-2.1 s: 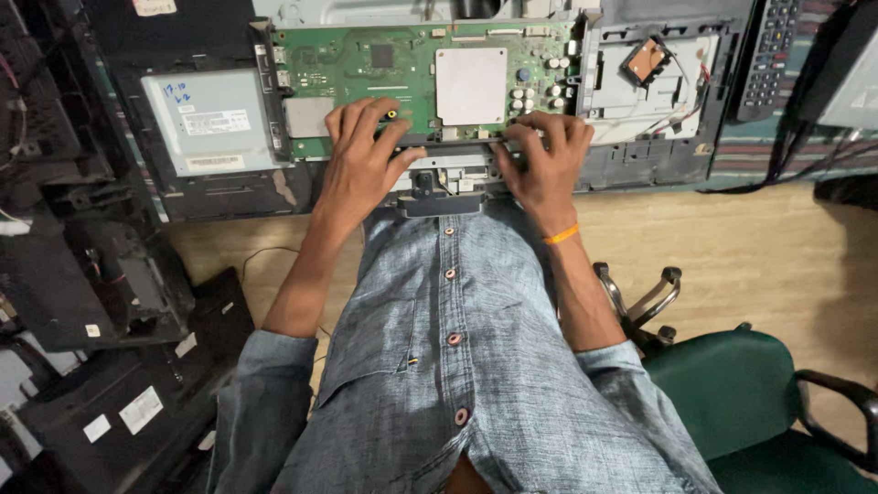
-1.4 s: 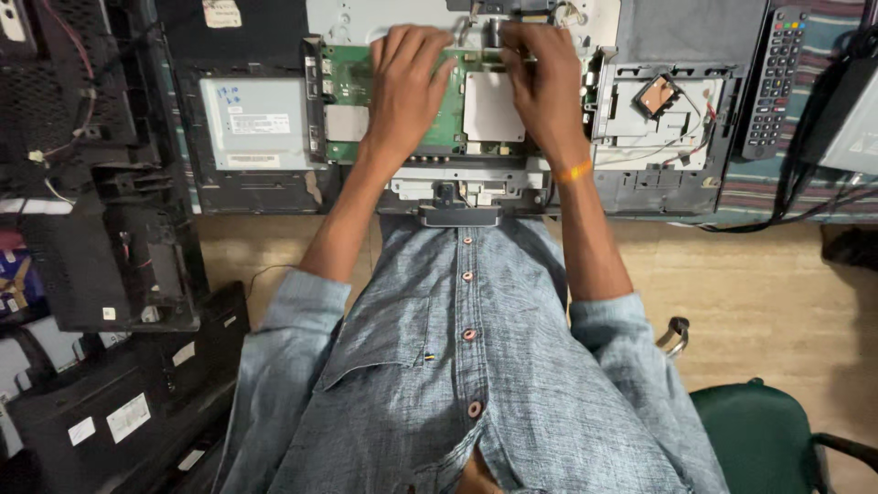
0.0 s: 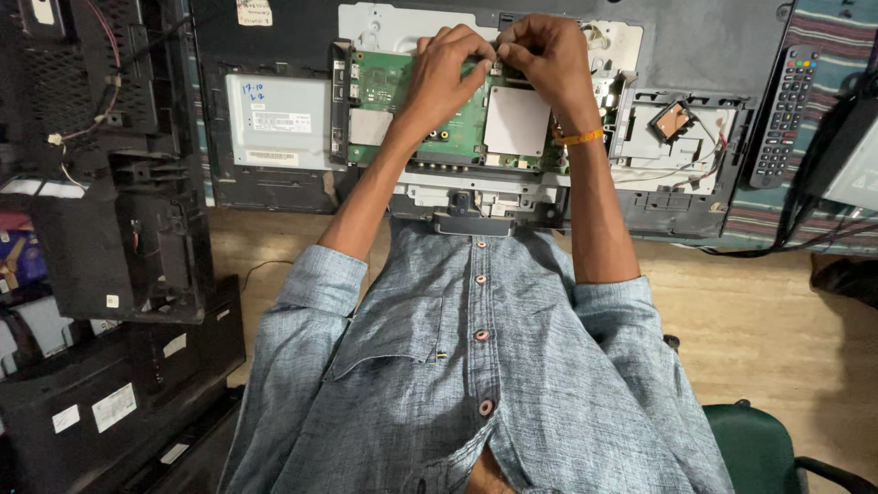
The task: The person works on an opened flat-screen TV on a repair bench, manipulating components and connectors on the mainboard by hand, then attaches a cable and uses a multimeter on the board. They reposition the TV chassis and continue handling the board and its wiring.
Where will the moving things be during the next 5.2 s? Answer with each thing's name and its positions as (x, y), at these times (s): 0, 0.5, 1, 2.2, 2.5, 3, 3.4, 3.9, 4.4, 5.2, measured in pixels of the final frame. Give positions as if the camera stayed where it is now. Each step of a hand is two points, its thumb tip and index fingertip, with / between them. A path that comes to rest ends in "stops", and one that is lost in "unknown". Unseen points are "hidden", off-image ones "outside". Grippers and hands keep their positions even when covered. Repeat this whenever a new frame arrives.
small wire harness with white plug: (495, 55) (497, 60) (497, 66) (498, 69) stops
left hand: (487, 65)/(487, 60) (489, 72)/(488, 58) (491, 82)/(489, 65) stops
right hand: (504, 46)/(504, 44) (506, 51)/(502, 49) (505, 56)/(509, 52) (510, 62)/(510, 56) (505, 64)/(510, 59) (500, 90)/(507, 72) (509, 88)/(513, 73) (510, 66)/(510, 57) (510, 66)/(512, 60) (525, 79)/(515, 63)

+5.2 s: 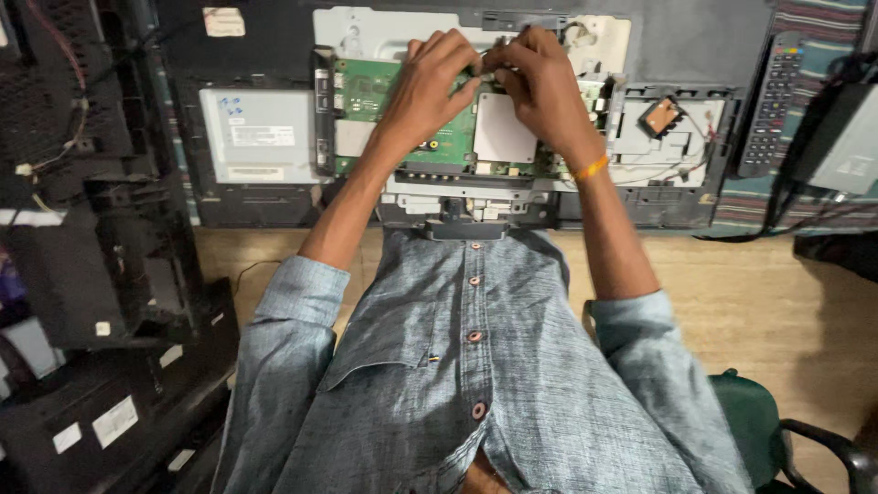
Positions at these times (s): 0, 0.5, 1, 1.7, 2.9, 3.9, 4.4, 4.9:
left hand: (476, 85)/(471, 68) (511, 84)/(509, 62) (523, 90)/(524, 68) (515, 46)/(520, 33) (530, 58)/(524, 54) (529, 59)/(525, 55) (539, 53)/(532, 43) (536, 53)/(528, 54)
right hand: (510, 75)/(500, 60) (605, 44)/(595, 16) (580, 54)/(588, 50) (573, 21)/(576, 3) (545, 57)/(545, 43) stops

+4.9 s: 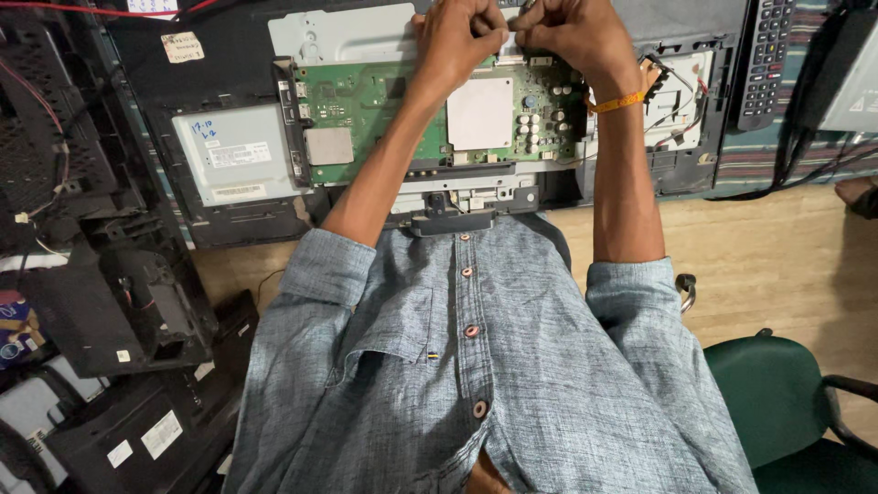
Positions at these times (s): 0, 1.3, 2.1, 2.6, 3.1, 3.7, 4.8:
looped wire harness with wide white plug: hidden hidden hidden hidden (536, 12) (540, 36) (538, 40)
left hand: (506, 29)/(497, 31) (509, 30)/(499, 30) (502, 42)/(493, 40) (501, 39)/(492, 40) (521, 23)/(516, 8) (529, 48)/(524, 42) (531, 41)/(526, 38)
right hand: (508, 29)/(506, 16) (511, 31)/(513, 22) (510, 34)/(515, 28) (543, 14)/(539, 16) outside (550, 41)/(553, 45) (541, 41)/(541, 34)

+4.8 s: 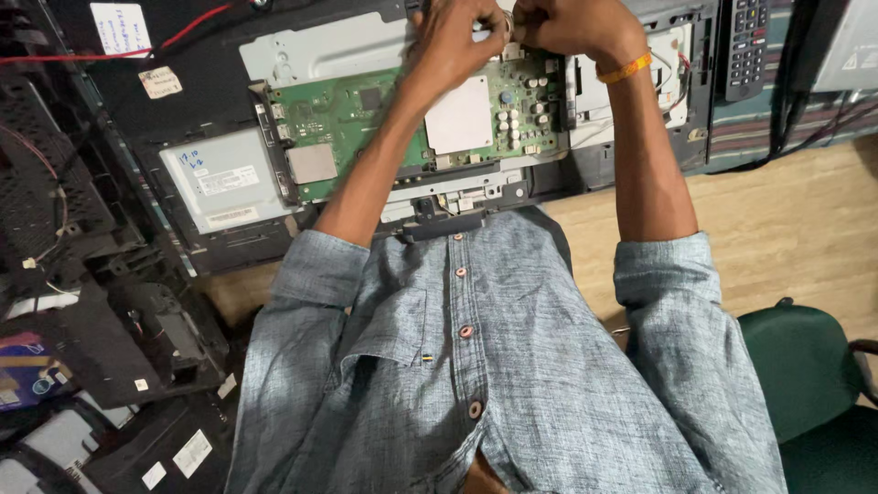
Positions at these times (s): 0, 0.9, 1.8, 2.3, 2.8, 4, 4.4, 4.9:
left hand: (504, 34)/(499, 32) (506, 33)/(498, 32) (503, 37)/(501, 31) (506, 35)/(500, 30) (509, 33)/(502, 31) (508, 70)/(498, 46) stops
right hand: (516, 33)/(515, 25) (512, 35)/(536, 34) (527, 63)/(535, 31) (524, 60)/(541, 26) (515, 28)/(521, 20) (526, 61)/(515, 20) (534, 61)/(529, 12) (530, 60)/(555, 44)

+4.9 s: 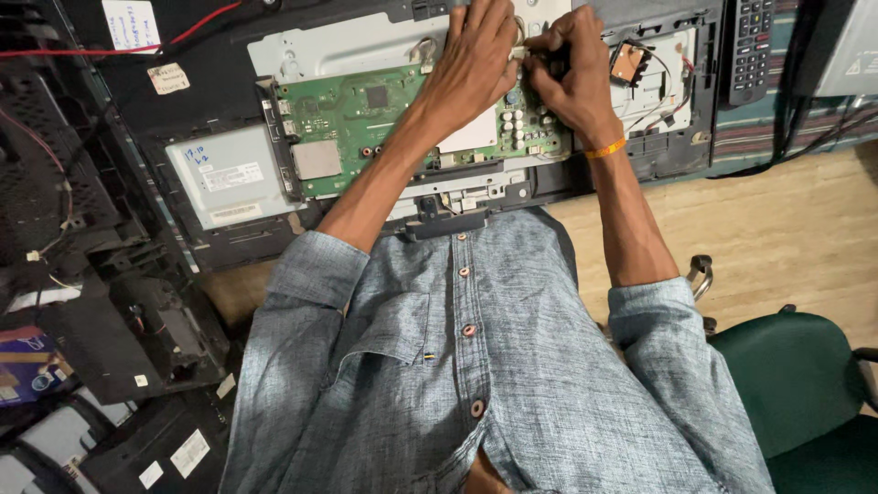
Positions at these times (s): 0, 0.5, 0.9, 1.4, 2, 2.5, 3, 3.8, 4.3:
left hand: (511, 66)/(508, 29) (518, 70)/(500, 31) (511, 73)/(493, 26) (512, 71)/(499, 36) (518, 65)/(513, 37) (501, 91)/(491, 58) (317, 173)/(304, 162) (183, 328)/(160, 325) (30, 300)/(4, 305)
right hand: (535, 62)/(560, 46) (519, 26)/outside (526, 38)/(508, 17) (534, 50)/(531, 43) (666, 37)/(670, 32) (671, 98)/(674, 90) (600, 77)/(605, 66) (354, 210)/(340, 214) (197, 414)/(177, 424)

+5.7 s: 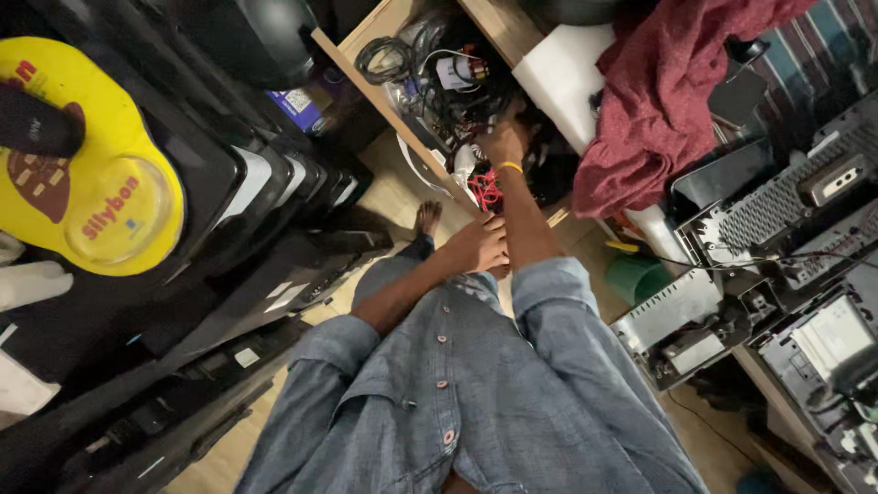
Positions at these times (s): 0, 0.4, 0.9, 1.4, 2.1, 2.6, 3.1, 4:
black power adapter with cord: hidden (508, 174) (507, 257) (594, 359) (660, 462) (618, 363) (585, 297) (500, 237)
wooden drawer: (446, 103) (440, 114) (451, 124) stops
left hand: (504, 262)/(505, 246) (497, 247)/(505, 232) (444, 131)/(447, 113) (470, 94)/(465, 62) (495, 106)/(502, 106) (414, 55)/(420, 44) unknown
right hand: (470, 124)/(517, 76) (546, 182)/(509, 177) (554, 267)/(525, 252) (646, 371)/(616, 325) (696, 459)/(692, 390) (685, 407)/(672, 335) (622, 356)/(607, 300) (509, 281)/(516, 242)

